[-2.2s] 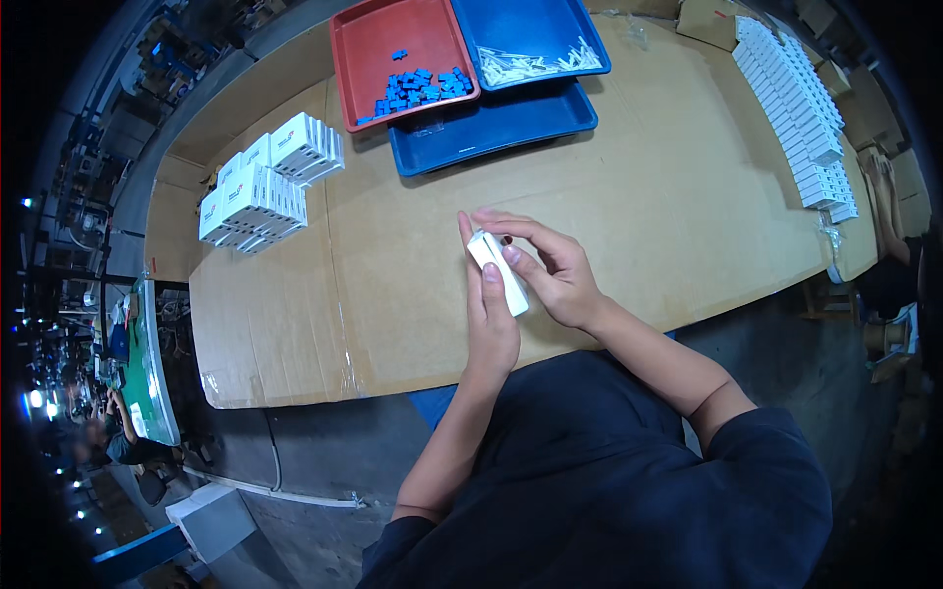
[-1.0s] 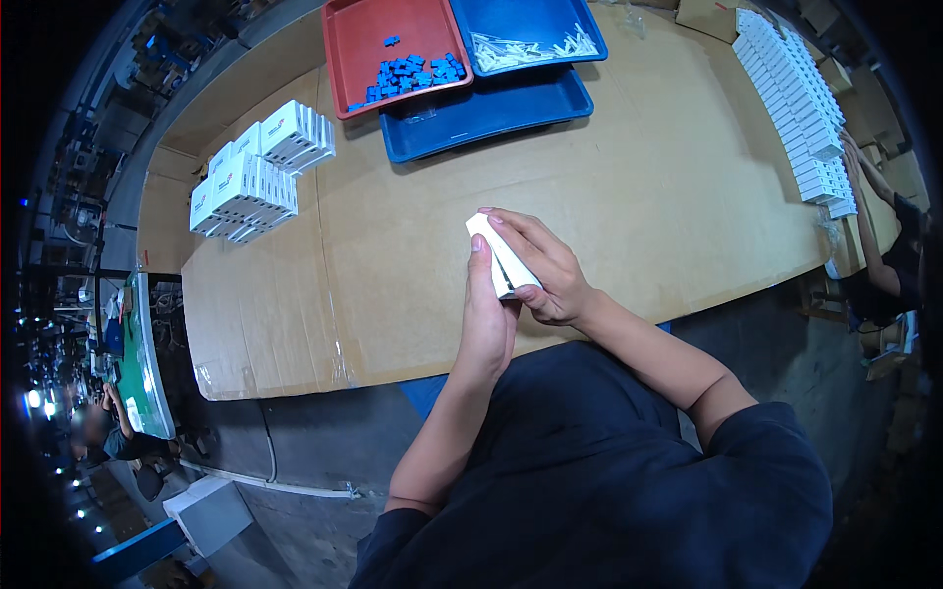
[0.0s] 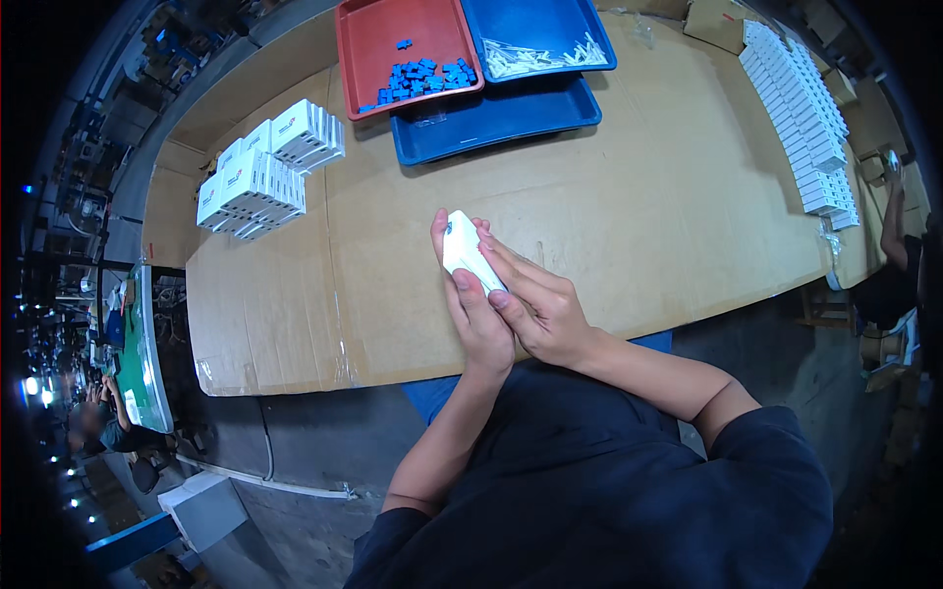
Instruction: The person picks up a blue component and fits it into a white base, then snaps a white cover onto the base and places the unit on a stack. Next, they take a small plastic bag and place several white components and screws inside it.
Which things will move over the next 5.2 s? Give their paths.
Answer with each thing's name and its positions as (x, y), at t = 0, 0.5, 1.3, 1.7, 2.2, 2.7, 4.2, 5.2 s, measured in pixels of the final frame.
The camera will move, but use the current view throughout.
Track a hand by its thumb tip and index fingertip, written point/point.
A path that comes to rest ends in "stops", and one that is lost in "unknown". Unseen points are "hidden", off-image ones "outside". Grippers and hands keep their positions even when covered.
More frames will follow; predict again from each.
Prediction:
white square plastic base: (463, 255) (461, 262) (466, 291) (464, 301) (462, 276) (498, 300) (471, 264) (460, 260)
white square cover: (476, 256) (473, 257) (477, 284) (479, 287) (474, 265) (520, 301) (484, 259) (471, 259)
left hand: (449, 270)/(443, 216) (451, 274)/(430, 216) (496, 342)/(436, 243) (486, 346)/(440, 251) (444, 279)/(459, 225) (460, 260)/(520, 247) (458, 255)/(480, 240) (433, 277)/(447, 218)
right hand: (491, 298)/(483, 246) (500, 279)/(482, 240) (477, 304)/(470, 250) (482, 308)/(471, 259) (501, 314)/(482, 247) (511, 342)/(497, 267) (505, 287)/(490, 249) (489, 306)/(480, 255)

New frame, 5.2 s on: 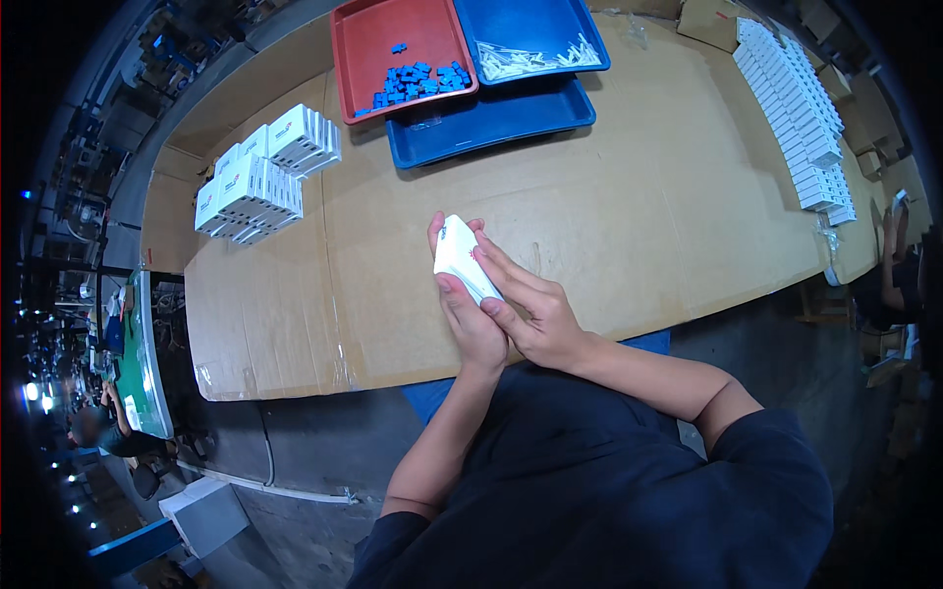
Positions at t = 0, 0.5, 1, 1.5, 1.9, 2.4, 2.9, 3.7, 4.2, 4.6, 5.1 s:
white square plastic base: (457, 261) (453, 271) (469, 279) (459, 306) (461, 278) (486, 301) (484, 256) (469, 266) (478, 268) (468, 275) (459, 274)
white square cover: (467, 259) (467, 268) (479, 273) (473, 294) (473, 266) (509, 300) (500, 256) (482, 260) (487, 266) (483, 274) (471, 276)
left hand: (429, 277)/(444, 219) (443, 293)/(424, 223) (499, 315)/(440, 234) (465, 366)/(431, 257) (427, 277)/(451, 234) (456, 269)/(511, 246) (478, 259)/(470, 230) (459, 263)/(491, 251) (498, 286)/(440, 225) (448, 266)/(448, 221) (445, 290)/(429, 226)
right hand: (486, 306)/(476, 255) (497, 280)/(478, 242) (478, 287)/(470, 249) (478, 309)/(465, 258) (494, 312)/(487, 230) (508, 348)/(492, 264) (513, 258)/(495, 228) (504, 294)/(492, 254) (505, 263)/(488, 249) (494, 308)/(480, 252) (488, 316)/(477, 267)

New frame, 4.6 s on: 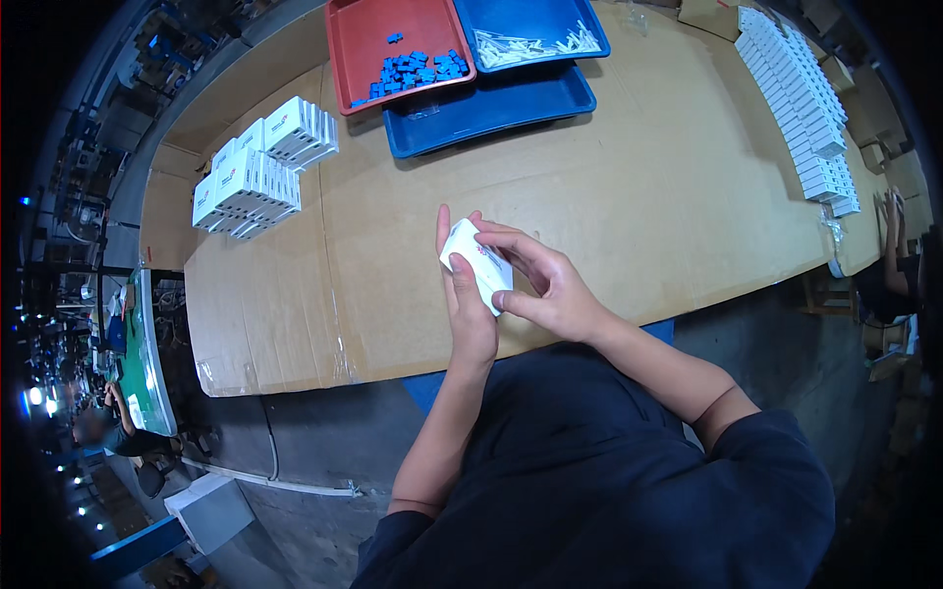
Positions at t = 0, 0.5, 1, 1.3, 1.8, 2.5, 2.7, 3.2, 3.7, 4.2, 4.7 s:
white square plastic base: (467, 265) (456, 265) (447, 274) (458, 275) (451, 302) (466, 308) (460, 318) (486, 302) (452, 280) (444, 230) (454, 240)
white square cover: (482, 264) (466, 267) (457, 272) (469, 269) (466, 291) (461, 318) (435, 332) (439, 273) (501, 274) (485, 216) (514, 218)
left hand: (446, 256)/(446, 210) (443, 281)/(427, 216) (460, 297)/(411, 219) (496, 312)/(421, 228) (448, 339)/(435, 251) (450, 267)/(505, 248) (460, 272)/(513, 256) (462, 265)/(520, 257) (461, 303)/(456, 271) (499, 282)/(480, 250) (502, 293)/(478, 260)
right hand: (494, 298)/(479, 241) (487, 307)/(476, 257) (488, 280)/(470, 252) (472, 282)/(463, 246) (468, 306)/(458, 263) (499, 341)/(473, 262) (500, 350)/(481, 271) (540, 252)/(515, 206) (552, 307)/(556, 284) (532, 250)/(536, 231) (488, 117)/(511, 88)

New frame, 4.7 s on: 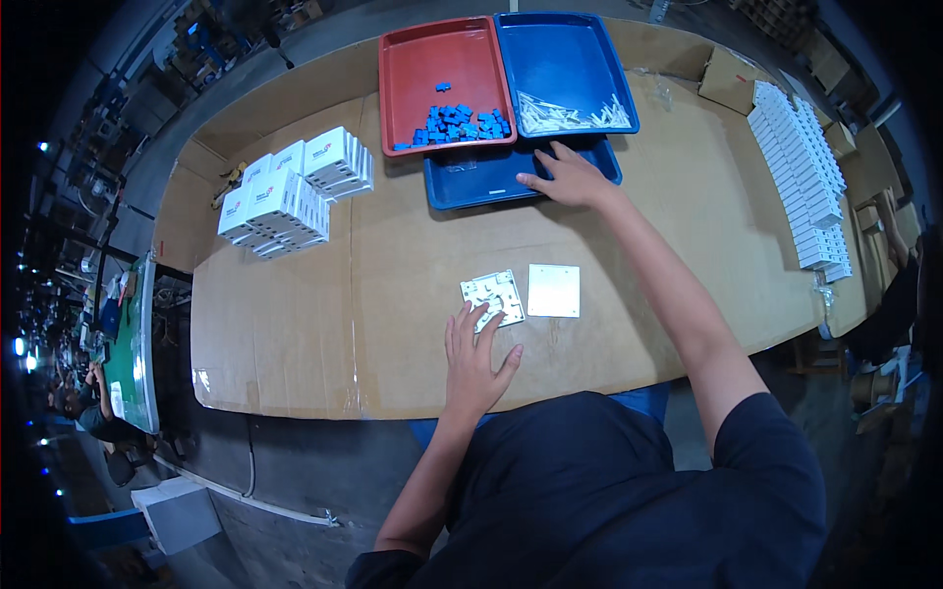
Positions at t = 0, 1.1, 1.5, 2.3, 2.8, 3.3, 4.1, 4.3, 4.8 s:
small clear plastic bag: hidden (546, 162) (548, 160) (539, 272) (514, 284) (513, 298) (549, 317) (559, 319) (534, 335)
left hand: (519, 348)/(501, 316) (509, 343)/(497, 320) (506, 341)/(495, 320) (518, 270)/(534, 256) (506, 283)/(507, 254) (533, 304)/(513, 267) (544, 311)/(556, 296) (551, 314)/(566, 310) (527, 311)/(553, 311)
right hand: (522, 180)/(544, 153) (563, 162)/(562, 158) (556, 164)/(558, 159) (551, 279)/(550, 273) (539, 298)/(540, 309) (542, 305)/(534, 302) (560, 317)/(533, 313) (555, 311)/(530, 318) (594, 152)/(589, 150)

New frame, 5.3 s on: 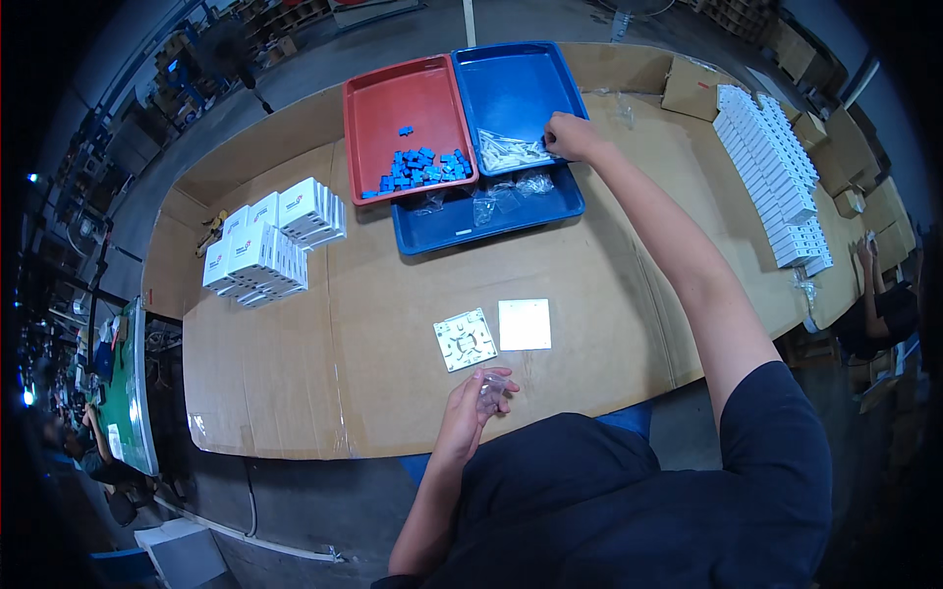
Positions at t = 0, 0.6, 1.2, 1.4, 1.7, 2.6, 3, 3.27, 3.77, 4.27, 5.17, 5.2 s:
small clear plastic bag: (492, 390) (488, 340) (494, 342) (495, 346) (493, 347) (494, 353) (491, 351) (495, 363) (498, 358) (501, 369) (499, 357) (499, 358)
small white plastic component: hidden (542, 159) (499, 310) (490, 325) (480, 323) hidden hidden hidden hidden hidden hidden hidden
small white plastic component: hidden hidden hidden hidden hidden hidden hidden hidden hidden (559, 136) (497, 338) (497, 339)
left hand: (478, 371)/(508, 373) (463, 331)/(497, 319) (471, 324)/(504, 320) (474, 327)/(504, 326) (469, 327)/(506, 324) (477, 329)/(507, 326) (468, 327)/(505, 329) (480, 332)/(508, 331) (482, 339)/(513, 333) (481, 352)/(514, 349) (473, 341)/(506, 338) (474, 342)/(508, 339)
right hand: (553, 144)/(552, 142) (544, 165)/(539, 164) (512, 307)/(506, 301) (509, 330)/(500, 324) (493, 328)/(488, 329) (475, 339)/(483, 342) (479, 343)/(493, 354) (497, 361)/(510, 365) (564, 147)/(561, 143) (563, 138)/(561, 129) (505, 335)/(498, 328) (505, 338)/(498, 330)

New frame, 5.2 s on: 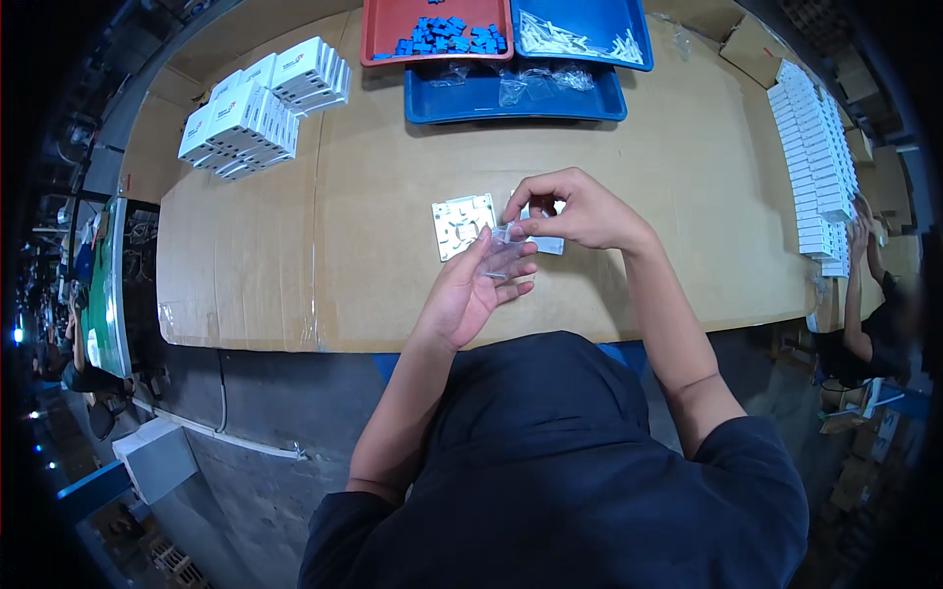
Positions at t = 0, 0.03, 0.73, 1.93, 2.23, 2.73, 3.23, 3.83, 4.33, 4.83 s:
small white plastic component: (508, 230) (508, 230) (506, 276) (502, 271) (499, 276) (501, 277) (494, 265) (487, 270) (492, 282) (494, 280)
left hand: (478, 229)/(516, 234) (479, 230)/(518, 234) (486, 240)/(520, 241) (490, 242)/(526, 245) (490, 243)/(524, 253) (489, 243)/(521, 250) (486, 232)/(514, 230) (478, 235)/(510, 229) (475, 248)/(513, 251) (474, 244)/(513, 247)
right hand: (518, 228)/(511, 218) (518, 231)/(511, 221) (518, 254)/(515, 257) (530, 249)/(520, 250) (526, 258)/(520, 259) (527, 259)/(521, 269) (498, 238)/(504, 253) (532, 165)/(526, 172) (619, 46)/(614, 42) (609, 56)/(610, 43)

